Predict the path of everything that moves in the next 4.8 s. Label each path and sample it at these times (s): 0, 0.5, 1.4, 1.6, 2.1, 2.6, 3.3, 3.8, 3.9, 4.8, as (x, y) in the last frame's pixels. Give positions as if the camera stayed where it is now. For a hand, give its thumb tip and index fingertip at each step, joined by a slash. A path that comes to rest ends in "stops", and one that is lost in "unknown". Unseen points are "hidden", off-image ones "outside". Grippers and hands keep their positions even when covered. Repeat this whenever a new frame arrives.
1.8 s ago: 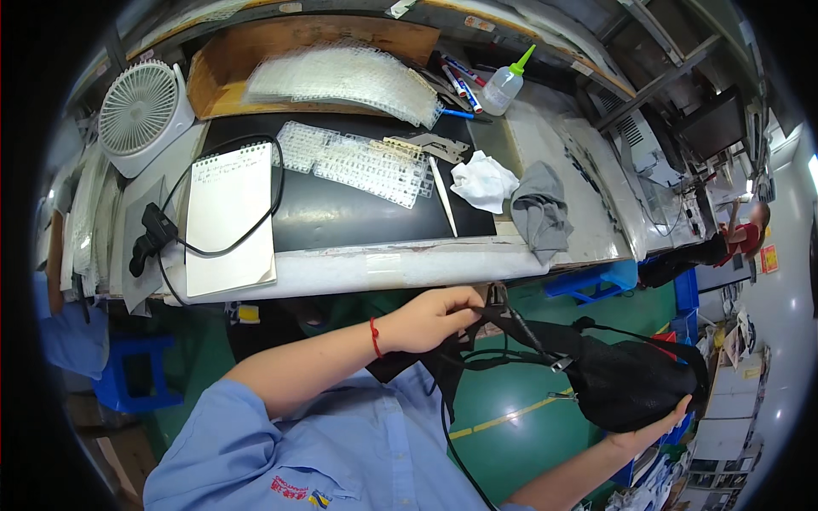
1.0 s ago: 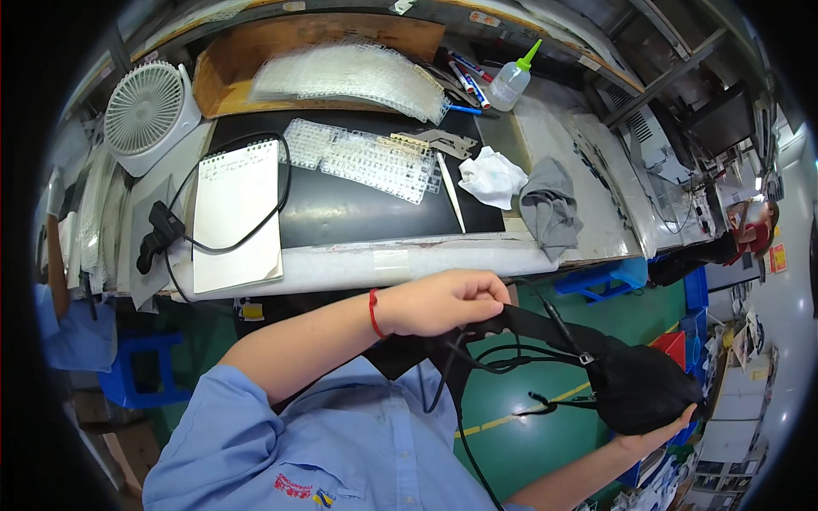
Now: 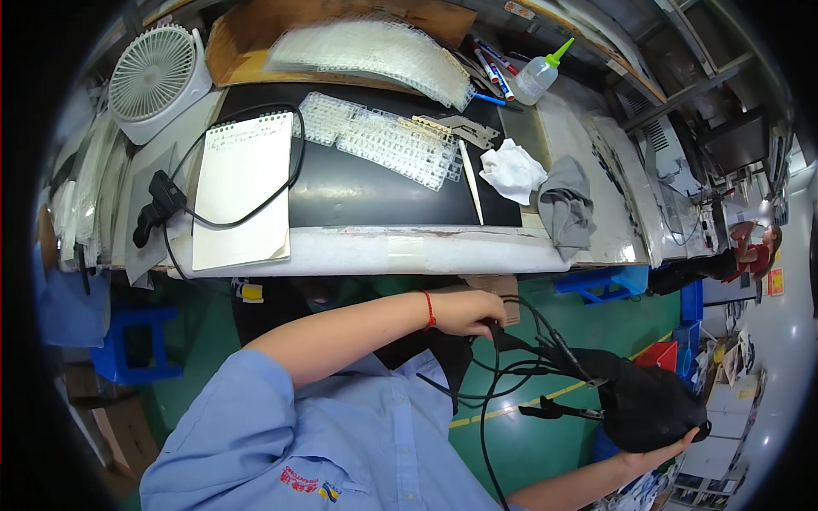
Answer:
black cable: (505, 368) (504, 367) (511, 359) (513, 355) (505, 342) (501, 357) (518, 308) (509, 344) (511, 341) (525, 359)
left hand: (486, 337)/(501, 328) (494, 315)/(495, 302) (478, 319)/(510, 317) (484, 317)/(494, 313) (496, 309)/(493, 304) (517, 323)/(520, 319) (456, 321)/(463, 316) (441, 361)/(437, 345) (449, 353)/(445, 347) (512, 323)/(551, 294)

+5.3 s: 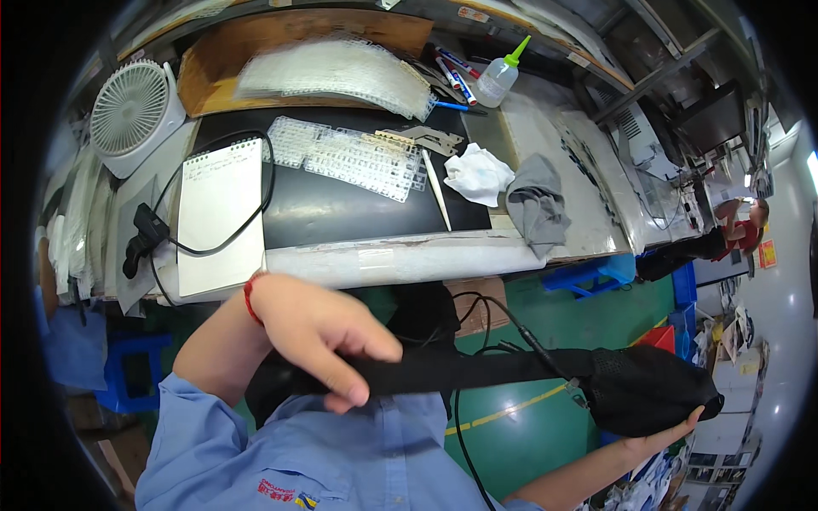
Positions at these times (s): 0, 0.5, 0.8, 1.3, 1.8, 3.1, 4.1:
black waist bag: (645, 390) (650, 393) (650, 401) (647, 407) (646, 416) (658, 390) (577, 313)
black cable: (496, 307) (494, 328) (499, 342) (433, 408) stops
left hand: (366, 399)/(360, 387) (483, 333)/(479, 335) (504, 312)/(507, 310) (554, 398)/(533, 387) (513, 319)/(499, 306) (450, 465)/(416, 452) (534, 376)/(537, 293)
right hand: (701, 409)/(691, 382) (706, 413)/(698, 383) (705, 426)/(702, 393) (705, 432)/(704, 394) (707, 447)/(706, 409) (723, 404)/(724, 350) (620, 367)/(590, 317)

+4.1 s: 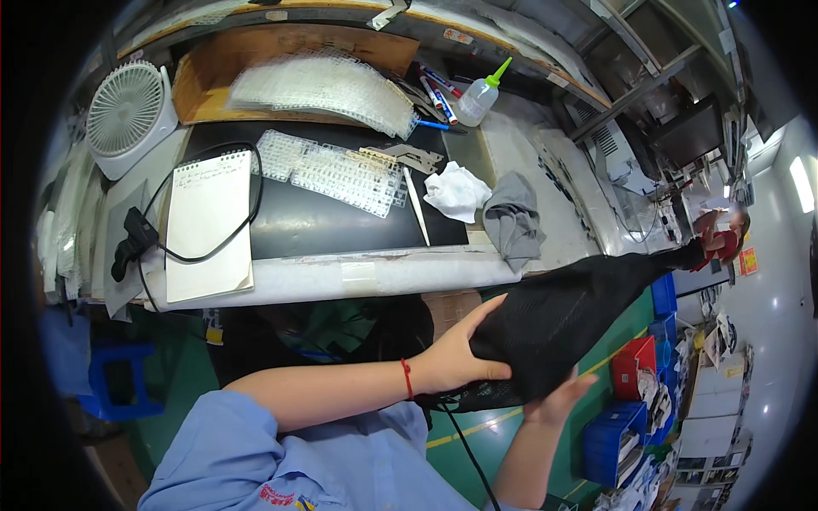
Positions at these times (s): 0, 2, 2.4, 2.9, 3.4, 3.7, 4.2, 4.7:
black waist bag: (552, 322) (489, 350) (511, 349) (514, 334) (513, 337) (515, 346) (523, 353) (531, 353)
left hand: (511, 382)/(513, 304) (467, 353)/(488, 369) (451, 342)/(468, 340) (462, 348)/(471, 338) (472, 349)/(475, 335) (475, 364)/(471, 331) (479, 387)/(479, 372) (473, 376)/(466, 373)
right hand: (596, 372)/(565, 326) (510, 395)/(479, 361) (517, 370)/(526, 355) (515, 370)/(530, 349) (526, 366)/(516, 350) (534, 362)/(522, 347) (546, 363)/(528, 346) (551, 367)/(535, 351)

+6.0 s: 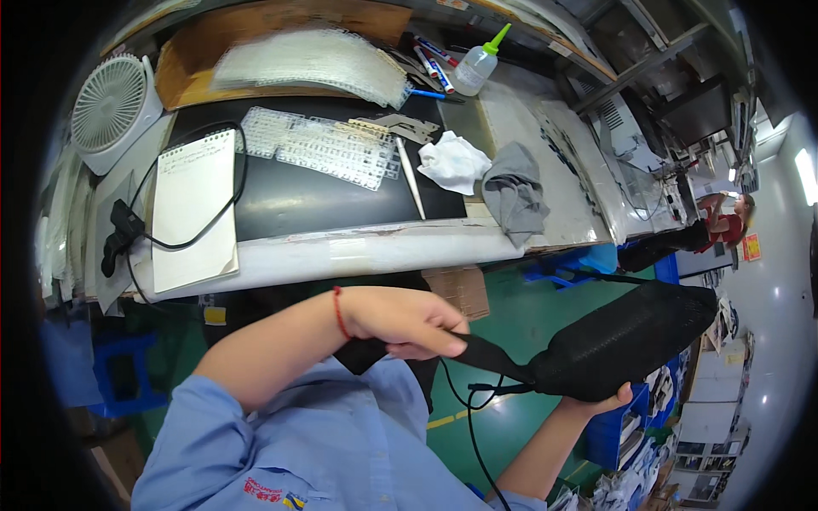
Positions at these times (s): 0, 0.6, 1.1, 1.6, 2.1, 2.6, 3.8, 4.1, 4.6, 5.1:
black waist bag: (620, 341) (654, 332) (589, 361) (561, 369) (664, 365) (691, 390) (712, 398) (722, 401) (718, 407) (725, 384)
black cable: (473, 396) (473, 396) (473, 396) (491, 397) (513, 355) (543, 335) (517, 314) (479, 366) (434, 362) (403, 360)
left hand: (458, 354)/(440, 357) (469, 436)/(456, 430) (447, 486)/(452, 465) (455, 412)/(456, 401) (469, 353)/(476, 347) (496, 331)/(506, 325) (472, 341)/(472, 317) (440, 391)/(449, 363) (400, 359)/(408, 341) (400, 342)/(391, 336)
right hand: (629, 388)/(623, 341) (663, 372)/(656, 321) (616, 388)/(605, 340) (586, 403)/(579, 352) (668, 411)/(671, 358) (690, 412)/(695, 360) (726, 416)/(736, 390) (725, 425)/(736, 402) (719, 428)/(730, 405) (714, 420)/(724, 398)

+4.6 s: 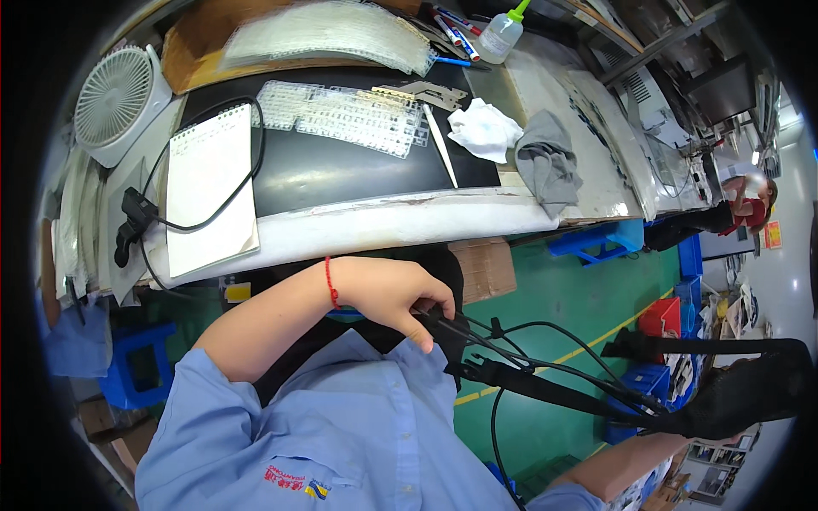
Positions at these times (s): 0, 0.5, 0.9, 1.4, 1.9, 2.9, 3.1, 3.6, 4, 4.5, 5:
black waist bag: (741, 396) (749, 373) (743, 358) (745, 364) (744, 388) (724, 246) (654, 149) (565, 98) (572, 113) stops
black cable: (486, 342) (488, 342) (496, 345) (508, 320) (498, 313) (495, 285) (480, 263) (445, 297) (402, 321) (401, 313) (400, 323)
left hand: (432, 336)/(440, 317) (435, 319)/(425, 312) (427, 399)/(448, 379) (470, 319)/(478, 311) (477, 291)/(470, 287) (455, 290)/(455, 283) (443, 285)/(452, 283) (422, 274)/(428, 282) (406, 276)/(413, 274) (398, 283)/(406, 258) (384, 275)/(393, 262)
right hand: (740, 418)/(751, 396) (736, 410)/(747, 387) (734, 403)/(743, 371) (732, 411)/(740, 383) (695, 440)/(705, 420) (747, 285)/(731, 236) (686, 170)/(661, 152) (606, 105)/(585, 107) (620, 226)/(622, 214) (399, 350)/(415, 323) (388, 341)/(382, 337)

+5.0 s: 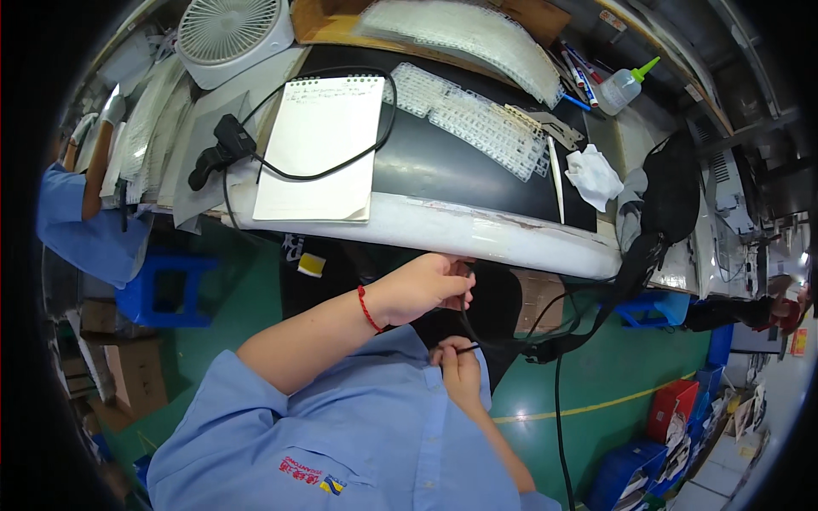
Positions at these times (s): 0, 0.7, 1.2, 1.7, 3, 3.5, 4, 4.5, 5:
black cable: (470, 332) (476, 335) (505, 349) (498, 350) (707, 312) (716, 312) (470, 278) (461, 344) (484, 307)
left hand: (473, 283)/(481, 273) (440, 304)/(465, 280) (501, 354)/(503, 335) (486, 345)/(480, 332) (683, 194)/(691, 246) (684, 183)/(695, 250) (534, 206)/(552, 253) (448, 389)/(451, 399) (452, 383)/(447, 368)
right hand: (444, 346)/(438, 340) (484, 349)/(476, 327) (498, 352)/(496, 315) (495, 345)/(503, 337) (487, 355)/(501, 330) (535, 309)/(544, 301) (586, 447)/(576, 423) (487, 416)/(495, 408) (601, 347)/(622, 329)

